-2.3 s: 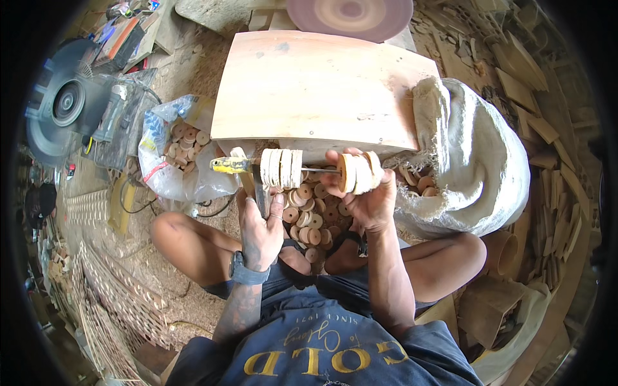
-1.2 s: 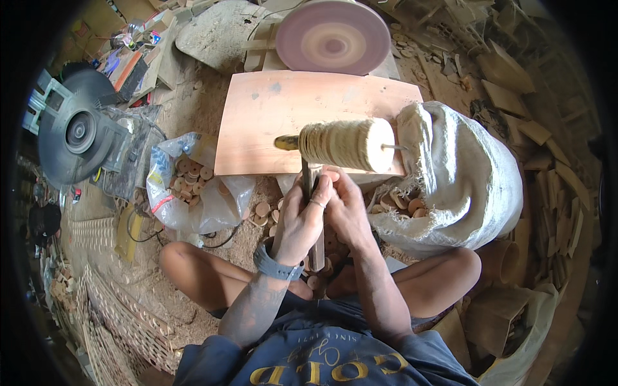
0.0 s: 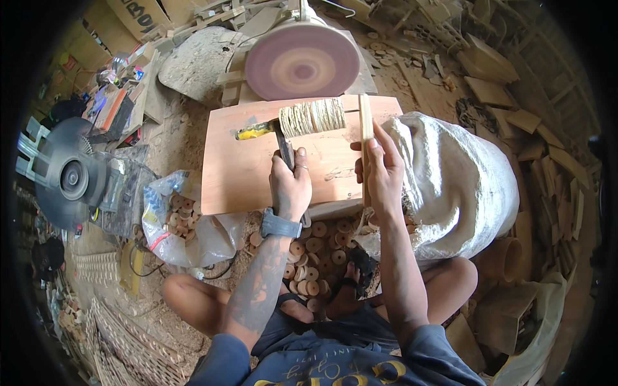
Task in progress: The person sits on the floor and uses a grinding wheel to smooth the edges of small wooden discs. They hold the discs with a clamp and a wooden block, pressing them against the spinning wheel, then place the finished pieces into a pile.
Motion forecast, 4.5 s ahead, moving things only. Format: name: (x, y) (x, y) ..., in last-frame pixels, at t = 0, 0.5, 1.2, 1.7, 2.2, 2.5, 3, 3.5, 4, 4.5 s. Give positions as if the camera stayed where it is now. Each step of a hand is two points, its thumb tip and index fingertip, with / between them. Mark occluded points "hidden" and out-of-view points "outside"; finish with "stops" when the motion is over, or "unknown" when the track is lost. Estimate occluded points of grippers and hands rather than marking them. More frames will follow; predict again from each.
dark bar clamp with yellow-handled spindle: (283, 143) (300, 125) (322, 105) (324, 107) (321, 105) stops
light wooden stick with a hole: (367, 150) (376, 134) (374, 110) (374, 108) (371, 105) (372, 104) (371, 103) stops
long stack of wooden discs: (312, 117) (326, 101) (343, 85) stops
left hand: (302, 151)/(294, 163) (314, 130)/(307, 143) (338, 112)/(330, 115) (338, 110)/(335, 119) stops
right hand: (373, 142)/(372, 125) (381, 120)/(375, 108) (363, 103)/(368, 98) stops

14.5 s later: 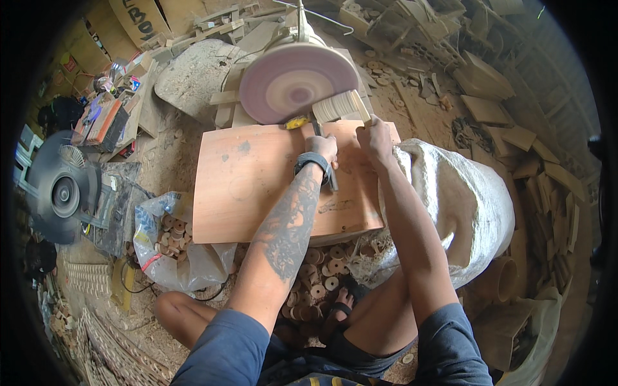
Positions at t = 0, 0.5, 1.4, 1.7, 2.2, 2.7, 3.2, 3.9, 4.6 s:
dark bar clamp with yellow-handled spindle: (317, 127) (317, 128) (278, 165) (318, 142) (329, 128) stops
light wooden stick with a hole: (368, 122) (368, 122) (350, 161) (378, 145) (380, 117) (385, 122) (381, 119) stops
long stack of wooden discs: (335, 107) (335, 108) (309, 136) (344, 122) (347, 103) (354, 107) (349, 107) stops
left hand: (333, 134)/(331, 142) (333, 134)/(332, 143) (297, 177)/(289, 176) (330, 153)/(326, 146) (345, 137)/(323, 132) (350, 136)/(339, 141) stops
right hand: (363, 128)/(366, 126) (363, 128)/(365, 126) (336, 162)/(339, 168) (381, 140)/(371, 147) (364, 120)/(375, 124) (376, 131)/(381, 130) (374, 128)/(378, 127) stops

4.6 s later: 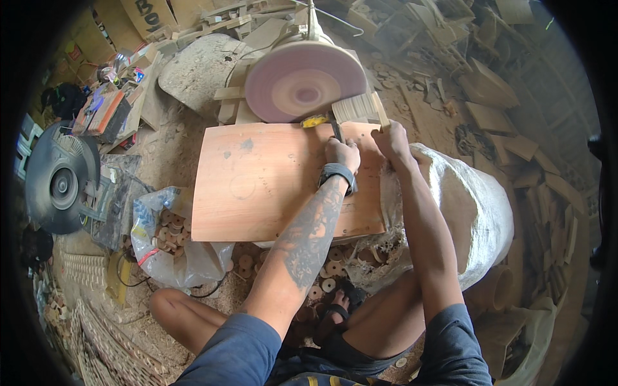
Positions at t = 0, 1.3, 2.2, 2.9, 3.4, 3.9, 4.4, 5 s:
dark bar clamp with yellow-handled spindle: (336, 129) (335, 130) (339, 130) (336, 130) (285, 151) (183, 248) (95, 272) (237, 294)
light wooden stick with a hole: (384, 123) (382, 118) (385, 117) (386, 121) (368, 152) (378, 202) (344, 250) (251, 287)
long stack of wooden discs: (353, 109) (350, 106) (353, 106) (354, 109) (328, 121) (206, 215) (145, 241) hidden
left hand: (353, 138)/(345, 146) (350, 141)/(341, 145) (352, 141)/(346, 146) (351, 140)/(342, 145) (304, 173)/(298, 160) (205, 263)/(203, 250) (111, 280)/(104, 277) (246, 304)/(248, 293)
right hand: (376, 131)/(381, 130) (376, 127)/(380, 126) (380, 125)/(384, 123) (376, 128)/(383, 127) (341, 155)/(351, 171) (350, 199)/(351, 212) (326, 251)/(331, 257) (258, 297)/(255, 286)

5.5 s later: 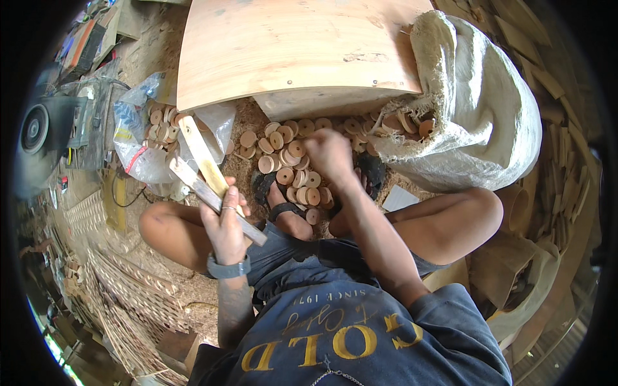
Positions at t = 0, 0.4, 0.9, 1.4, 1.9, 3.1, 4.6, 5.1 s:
dark bar clamp with yellow-handled spindle: (196, 183) (197, 169) (173, 175) (178, 180) (180, 183) (192, 177) (221, 153) (227, 163)
light wooden stick with a hole: (206, 162) (209, 149) (184, 154) (188, 158) (188, 162) (204, 157) (229, 129) (232, 143)
short stack of wooden discs: hidden hidden hidden hidden hidden (313, 168) (348, 135) (314, 131)
left hand: (231, 190)/(226, 180) (229, 176)/(222, 164) (207, 179)/(201, 169) (207, 182)/(201, 172) (207, 185)/(203, 176) (222, 184)/(217, 175) (246, 179)/(211, 155) (251, 185)/(218, 166)
right hand: (310, 145)/(313, 142) (335, 157)/(340, 143) (342, 133)/(343, 124) (342, 168)/(342, 157) (332, 177)/(331, 157) (307, 188)/(308, 175) (347, 152)/(346, 113) (293, 145)/(299, 109)

